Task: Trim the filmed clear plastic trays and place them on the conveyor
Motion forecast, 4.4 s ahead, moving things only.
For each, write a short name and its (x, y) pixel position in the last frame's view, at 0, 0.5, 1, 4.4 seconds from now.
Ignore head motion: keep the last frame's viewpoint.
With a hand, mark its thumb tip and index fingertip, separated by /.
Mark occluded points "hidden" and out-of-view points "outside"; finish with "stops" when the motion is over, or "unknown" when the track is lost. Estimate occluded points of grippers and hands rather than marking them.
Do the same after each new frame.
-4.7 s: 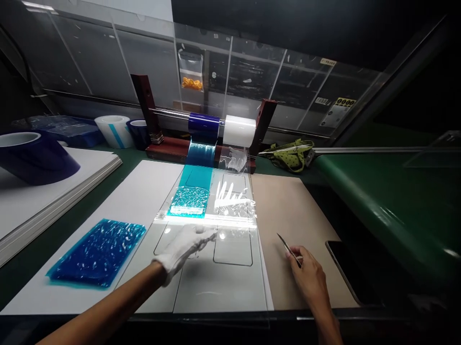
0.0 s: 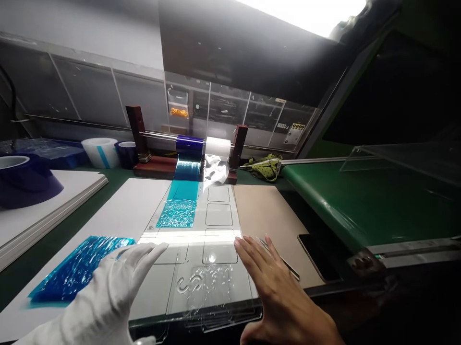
slim trimming knife: (282, 261) (282, 261) hidden (249, 303)
clear plastic tray: (169, 292) (170, 295) hidden (227, 316)
clear plastic tray: (230, 292) (221, 295) (227, 273) (251, 215)
right hand: (239, 344)/(234, 243) outside/(232, 244) (234, 292)/(222, 225) outside/(258, 334)

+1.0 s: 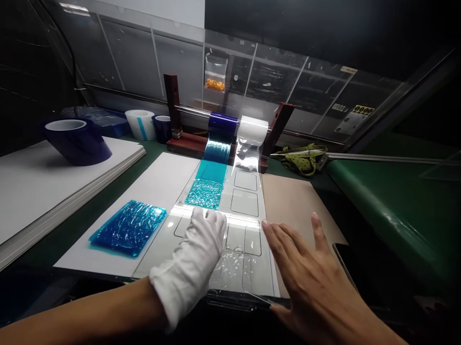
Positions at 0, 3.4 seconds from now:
clear plastic tray: (258, 270) (280, 209)
right hand: (266, 294)/(265, 222) outside

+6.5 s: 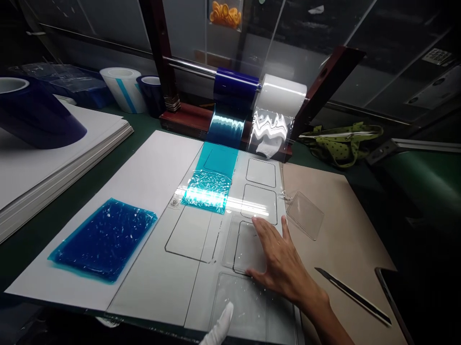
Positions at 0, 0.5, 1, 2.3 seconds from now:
clear plastic tray: (305, 215) (313, 209) (327, 241) hidden
right hand: (251, 263)/(250, 218) (292, 196)/(302, 186) (375, 251)/(357, 244) outside

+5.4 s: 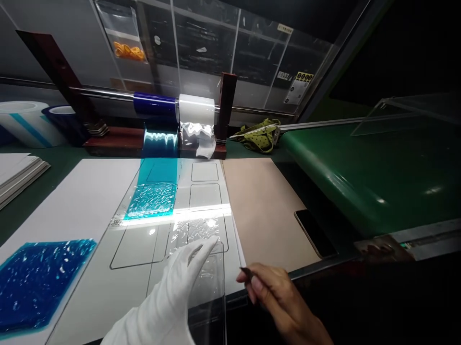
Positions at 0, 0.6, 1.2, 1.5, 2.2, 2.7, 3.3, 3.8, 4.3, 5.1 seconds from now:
slim trimming knife: (249, 274) (238, 298) (266, 289) (270, 293) (280, 228) (282, 239) hidden hidden hidden (200, 251)
clear plastic tray: hidden (216, 304) (238, 296) (244, 294) (215, 242) (212, 232) (201, 196) stops
right hand: (254, 278)/(239, 285) outside/(238, 323) outside/(265, 315) outside/(263, 317) (257, 248)/(271, 217) (221, 270)/(225, 226) (211, 208)/(203, 174) (210, 203)/(200, 173) (246, 197)/(246, 186) (201, 247)/(197, 252)

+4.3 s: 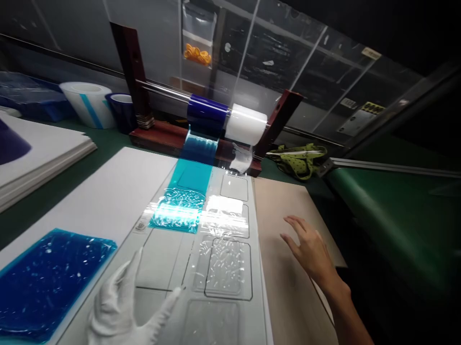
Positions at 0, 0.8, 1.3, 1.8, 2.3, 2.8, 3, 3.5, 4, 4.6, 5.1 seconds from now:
slim trimming knife: hidden (242, 321) (273, 320) (287, 278) (234, 234) (316, 275) (269, 269) (223, 240) (211, 233) (272, 315) outside
clear plastic tray with blue film: (179, 210) (179, 210) (179, 210) (179, 210) (179, 210) (179, 210) (179, 210) (182, 211) (178, 213) outside outside
blue protective film strip: (191, 175) (191, 175) (191, 175) (191, 175) (191, 175) (191, 175) (191, 175) (193, 176) (191, 179) (165, 231) (166, 244)
left hand: (170, 283)/(138, 254) (161, 325)/(189, 304) (159, 327)/(185, 312) (187, 257)/(203, 243) (192, 251)/(205, 243) (179, 246)/(190, 223) (187, 239)/(186, 206) (193, 244)/(191, 203) (181, 218)/(190, 206) outside outside
right hand: (283, 236)/(284, 222) (228, 294)/(222, 297) (254, 297)/(250, 312) (260, 258)/(258, 263) (215, 233)/(218, 229) (285, 255)/(282, 255) (243, 244)/(243, 247) (207, 231)/(212, 226) (213, 226)/(214, 230) (267, 299)/(264, 283) outside/(279, 329)

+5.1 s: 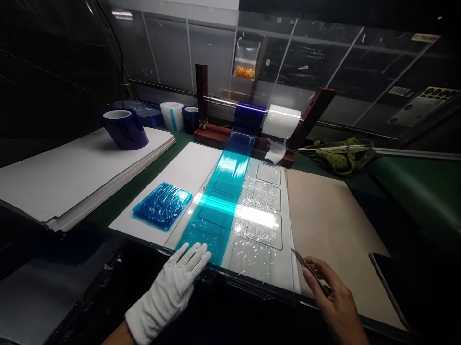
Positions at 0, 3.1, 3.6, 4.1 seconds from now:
slim trimming knife: (310, 269) hidden hidden (300, 253)
clear plastic tray with clear film: (251, 263) (219, 195) (220, 198) (222, 203)
left hand: (186, 274)/(213, 254) (209, 178)/(209, 182) (212, 180)/(210, 182) (211, 194)/(204, 183)

